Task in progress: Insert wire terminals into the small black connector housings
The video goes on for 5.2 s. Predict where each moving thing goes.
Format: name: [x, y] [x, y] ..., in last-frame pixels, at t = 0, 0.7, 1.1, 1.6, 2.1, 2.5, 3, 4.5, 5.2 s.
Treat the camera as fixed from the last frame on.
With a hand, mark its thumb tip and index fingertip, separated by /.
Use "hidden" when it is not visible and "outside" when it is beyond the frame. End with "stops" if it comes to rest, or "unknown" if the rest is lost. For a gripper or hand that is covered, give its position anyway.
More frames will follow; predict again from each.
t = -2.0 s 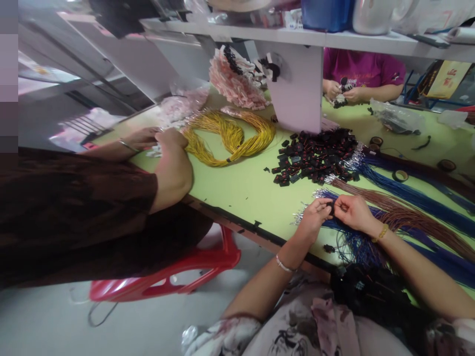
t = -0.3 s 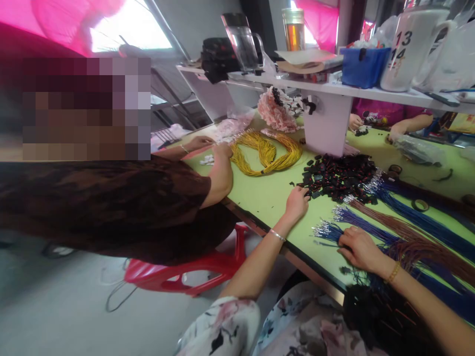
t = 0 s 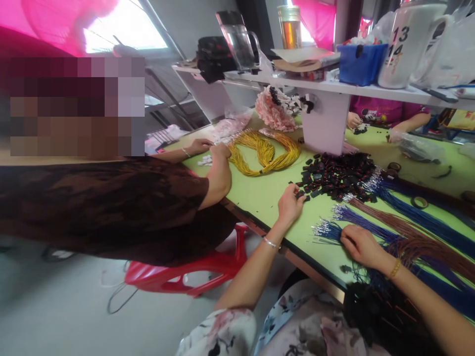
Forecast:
small black connector housing: [301, 193] [324, 218] [331, 223] [332, 229] [332, 228] [339, 231] [337, 228] [340, 225] [345, 230]
blue wire with metal terminal: [347, 242] [346, 233] [347, 232] [346, 236] hidden hidden hidden hidden hidden
left hand: [307, 197]/[303, 190] [325, 216]/[326, 211] [330, 218]/[333, 216] [335, 223]/[332, 223] [336, 225]/[334, 224] [344, 235]/[345, 233] [342, 229]/[340, 226] [341, 223]/[340, 222] [348, 226]/[343, 226]
right hand: [344, 239]/[346, 245] [336, 230]/[338, 233] [341, 229]/[344, 233] [338, 230]/[339, 235] [353, 217]/[352, 221] [361, 216]/[363, 221] [367, 215]/[368, 219] [348, 232]/[347, 235] [351, 233]/[353, 237]

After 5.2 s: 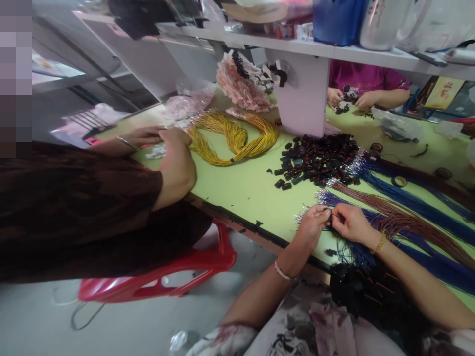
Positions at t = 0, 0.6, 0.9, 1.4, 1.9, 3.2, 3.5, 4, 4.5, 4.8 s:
small black connector housing: hidden hidden hidden hidden hidden hidden hidden [289, 192] [291, 194] [305, 202]
brown wire with metal terminal: hidden hidden [358, 183] [347, 200] [345, 211] hidden hidden hidden hidden hidden
left hand: [332, 212]/[327, 212] [331, 208]/[329, 208] [331, 209]/[329, 208] [329, 206]/[329, 204] [329, 208]/[329, 206] [409, 326]/[421, 328] [338, 227]/[344, 224] [289, 196]/[291, 194] [291, 195]/[289, 185] [305, 203]/[305, 195]
right hand: [335, 218]/[337, 222] [350, 188]/[351, 190] [354, 181]/[354, 184] [339, 203]/[340, 205] [340, 212]/[341, 213] [336, 217]/[338, 219] [336, 220]/[337, 224] [336, 214]/[335, 216] [327, 209]/[328, 211] [322, 204]/[324, 208]

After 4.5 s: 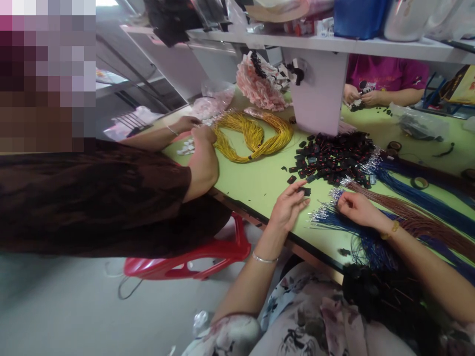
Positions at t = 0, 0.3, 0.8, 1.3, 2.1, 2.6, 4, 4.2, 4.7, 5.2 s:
small black connector housing: [307, 192] [320, 200] [331, 206] [334, 211] [334, 209] [331, 211] [340, 210] [340, 210] [343, 215] [344, 211]
blue wire with metal terminal: [345, 208] [347, 205] [349, 214] [348, 218] [349, 217] hidden hidden hidden hidden hidden
left hand: [306, 193]/[304, 182] [320, 201]/[319, 193] [330, 206]/[332, 199] [334, 208]/[333, 203] [335, 208]/[332, 202] [334, 212]/[332, 205] [339, 209]/[341, 202] [339, 209]/[341, 202] [344, 212]/[344, 206] [346, 211]/[345, 206]
right hand: [341, 208]/[343, 210] [337, 203]/[339, 207] [342, 213]/[343, 216] [343, 212]/[342, 216] [341, 214]/[342, 218] [349, 203]/[347, 208] [351, 215]/[352, 217] [351, 215]/[353, 218] [349, 217]/[350, 222] [358, 202]/[356, 206]

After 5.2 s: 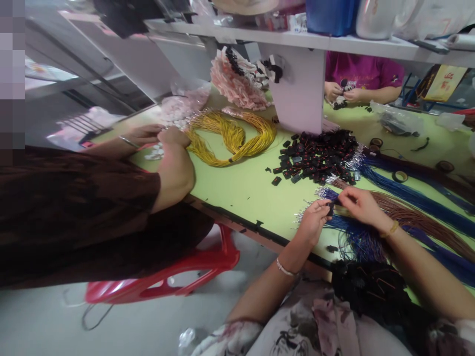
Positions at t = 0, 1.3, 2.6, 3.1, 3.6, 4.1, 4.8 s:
left hand: [332, 208]/[331, 203] [329, 207]/[329, 200] [333, 212]/[331, 204] [332, 217]/[333, 209] [384, 301]/[403, 296] [276, 179]/[280, 175] [277, 203]/[281, 202]
right hand: [343, 198]/[341, 203] [339, 209]/[341, 214] [337, 210]/[340, 217] [339, 207]/[339, 215] [333, 215]/[329, 207] [335, 216]/[337, 221] [341, 211]/[341, 216]

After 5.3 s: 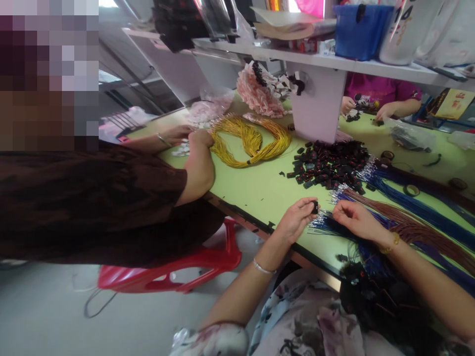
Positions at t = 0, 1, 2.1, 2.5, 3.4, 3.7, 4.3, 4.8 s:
small black connector housing: [315, 207] [326, 213] [329, 216] [333, 212] [338, 215] stops
left hand: [316, 205]/[316, 200] [329, 214]/[327, 208] [331, 214]/[329, 211] [334, 211]/[333, 207] [341, 216]/[338, 211] [343, 214]/[340, 211] stops
right hand: [335, 215]/[338, 221] [336, 219]/[338, 224] [354, 197]/[354, 201] [345, 210]/[346, 214] [346, 218]/[349, 224] [348, 219]/[349, 226] [365, 196]/[367, 200] [346, 193]/[347, 198]

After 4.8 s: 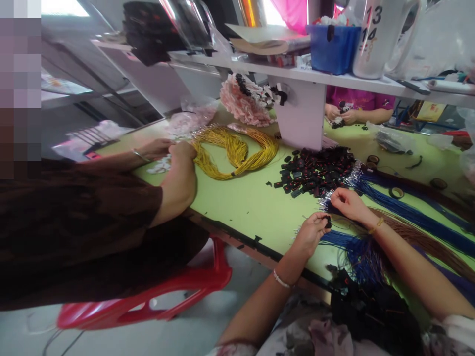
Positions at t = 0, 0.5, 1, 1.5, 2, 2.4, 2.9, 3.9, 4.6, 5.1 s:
small black connector housing: hidden hidden hidden hidden hidden [285, 189] [308, 211] [323, 227] stops
left hand: [330, 219]/[328, 217] [328, 220]/[328, 216] [331, 221]/[330, 218] [333, 226]/[334, 221] [374, 284]/[381, 275] [290, 189]/[288, 186] [313, 215]/[309, 206] [326, 223]/[323, 219] stops
right hand: [333, 201]/[334, 205] [338, 223]/[342, 226] [336, 223]/[336, 226] [338, 218]/[341, 225] [332, 232]/[332, 235] [333, 227]/[333, 233] [326, 225]/[328, 228] [329, 229]/[332, 233] [345, 208]/[345, 212] [347, 206]/[347, 208]

